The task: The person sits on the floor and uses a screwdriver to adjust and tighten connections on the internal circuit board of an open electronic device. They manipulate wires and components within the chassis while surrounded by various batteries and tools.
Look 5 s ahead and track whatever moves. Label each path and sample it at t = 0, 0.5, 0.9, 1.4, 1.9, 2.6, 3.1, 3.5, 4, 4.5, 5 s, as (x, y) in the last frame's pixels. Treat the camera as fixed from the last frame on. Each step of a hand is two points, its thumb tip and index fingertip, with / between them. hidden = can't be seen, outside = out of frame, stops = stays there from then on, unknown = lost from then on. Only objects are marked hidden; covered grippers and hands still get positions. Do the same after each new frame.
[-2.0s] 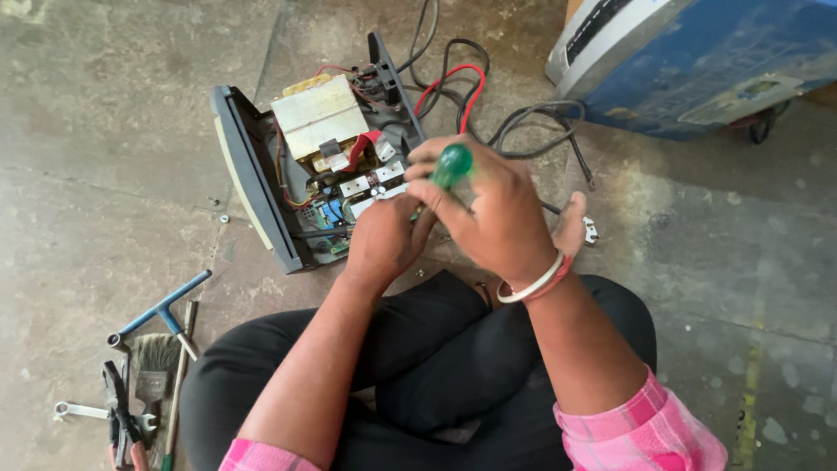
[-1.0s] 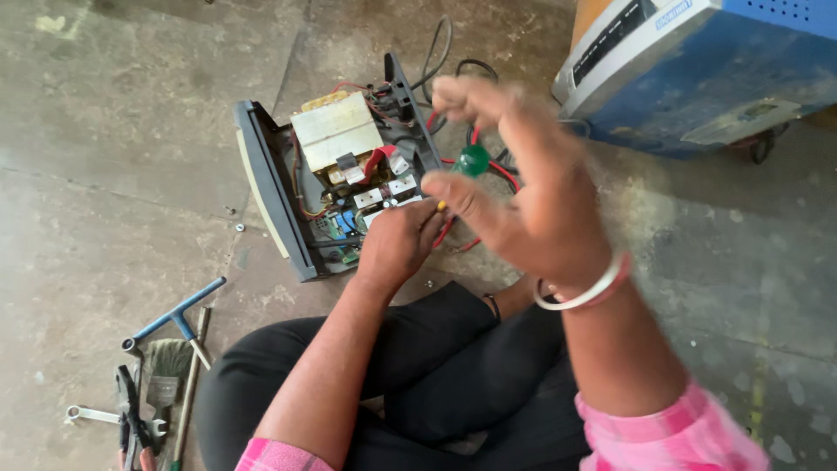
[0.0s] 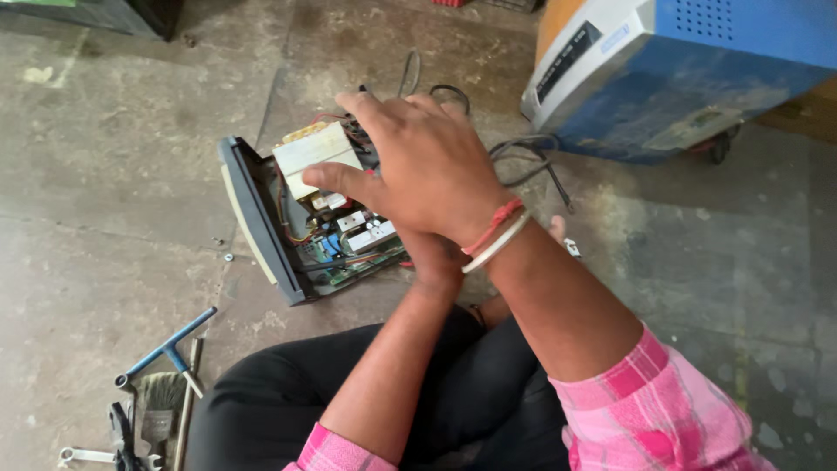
green-handled screwdriver with yellow shaft: hidden hidden hidden (84, 228) (198, 234) (244, 252) (230, 288) stops
short black internal wire: (332, 263) (332, 263) (332, 263) (332, 263) (332, 263) (332, 263) (332, 263) (332, 263) (323, 266) (286, 273) (286, 269)
left hand: (476, 189)/(449, 149) (486, 183)/(473, 136) (486, 181)/(476, 144) outside/(93, 175) (213, 214)/(198, 215) (239, 252)/(235, 239) (309, 249)/(306, 244) (390, 273)/(391, 271) (387, 265)/(389, 261) (381, 241)/(380, 235) (381, 236)/(382, 230)
right hand: (312, 180)/(345, 97) (332, 153)/(379, 75) (347, 139)/(374, 57) (495, 163)/(490, 151) (431, 277)/(423, 253) (424, 272)/(435, 265) (424, 263)/(421, 259) (422, 267)/(425, 262) (415, 264)/(421, 256) (421, 237)/(421, 224) (410, 237)/(407, 224)

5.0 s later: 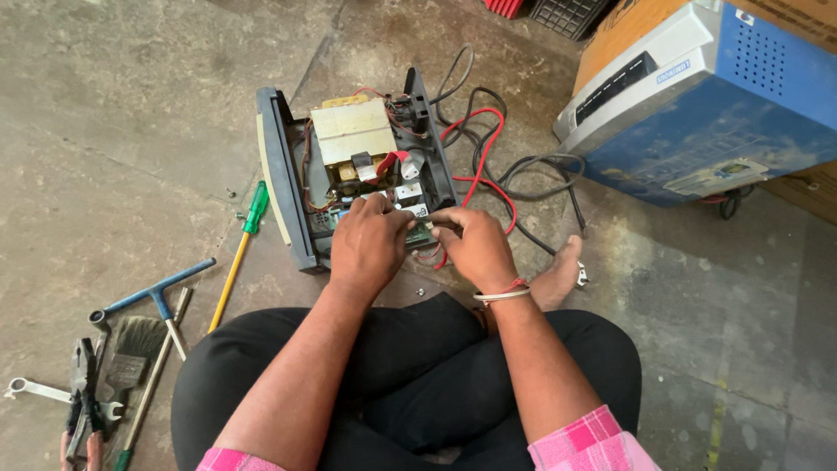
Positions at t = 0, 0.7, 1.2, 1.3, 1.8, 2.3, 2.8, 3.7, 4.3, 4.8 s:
short black internal wire: (323, 234) (328, 236) (329, 234) (329, 234) (331, 234) (330, 235) (329, 235) (332, 236) (331, 236) (345, 244)
left hand: (409, 224)/(410, 218) (399, 241)/(402, 242) (402, 237)/(402, 238) (401, 238)/(403, 241) (401, 236)/(400, 241) (396, 240)/(400, 243) (402, 240)/(401, 242) (397, 246)/(397, 244) (398, 240)/(399, 240) (411, 251)/(409, 252)
right hand: (434, 231)/(432, 217) (444, 238)/(429, 223) (441, 264)/(422, 235) (440, 265)/(421, 236) (438, 269)/(419, 238) (440, 270)/(419, 229) (440, 267)/(418, 228) (438, 272)/(413, 227) (435, 266)/(416, 227) (441, 279)/(422, 247)

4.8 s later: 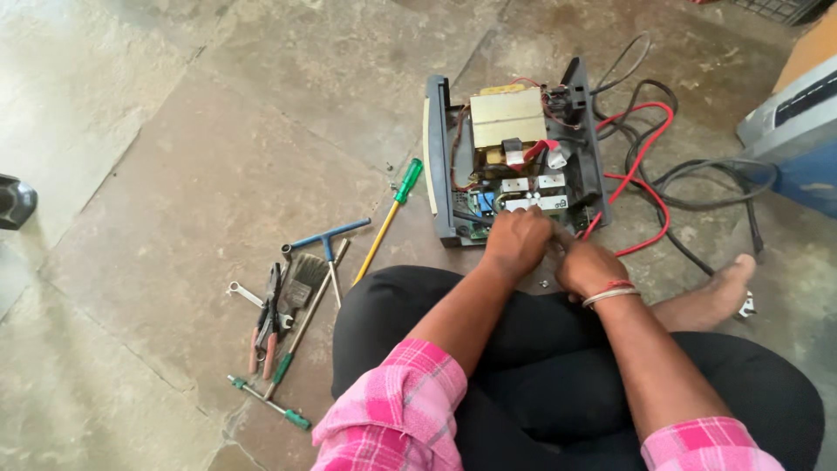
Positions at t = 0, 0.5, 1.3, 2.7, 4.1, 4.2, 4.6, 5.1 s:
short black internal wire: (475, 218) (490, 211) (521, 198) (475, 224) (477, 223) (477, 223) (476, 223) hidden
left hand: (538, 234)/(535, 235) (518, 202)/(524, 203) (523, 209)/(523, 199) (527, 221)/(527, 219) (531, 225)/(530, 219) (532, 224)/(530, 218) (531, 227)/(530, 218) (505, 205)/(504, 196)
right hand: (566, 267)/(548, 232) (575, 248)/(569, 223) (556, 244)/(560, 239) (559, 234)/(550, 226) (552, 235)/(547, 229) stops

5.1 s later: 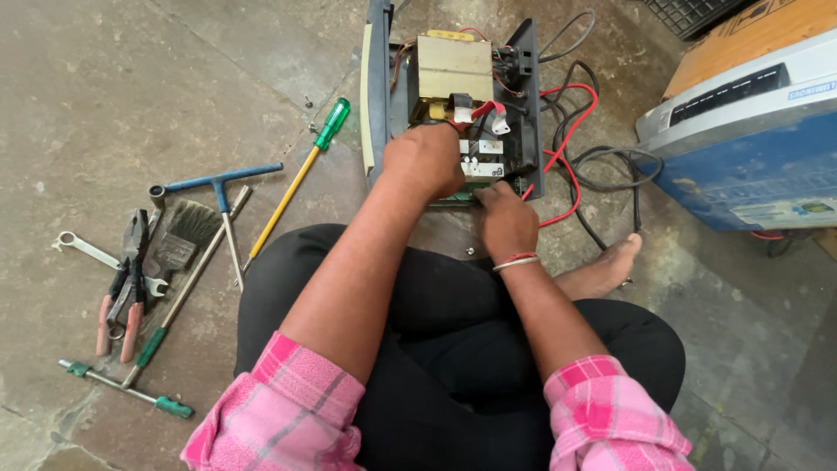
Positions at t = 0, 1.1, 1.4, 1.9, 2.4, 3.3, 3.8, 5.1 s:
left hand: (447, 169)/(446, 159) (452, 181)/(442, 168) (456, 188)/(434, 169) (457, 181)/(438, 163) (448, 177)/(440, 167) (450, 179)/(438, 167) (445, 176)/(439, 167) (450, 188)/(436, 177)
right hand: (478, 209)/(477, 194) (488, 197)/(483, 181) (464, 232)/(459, 212) (466, 224)/(460, 202) (465, 228)/(460, 193) (465, 227)/(459, 191) (448, 231)/(456, 217) (451, 229)/(454, 209)

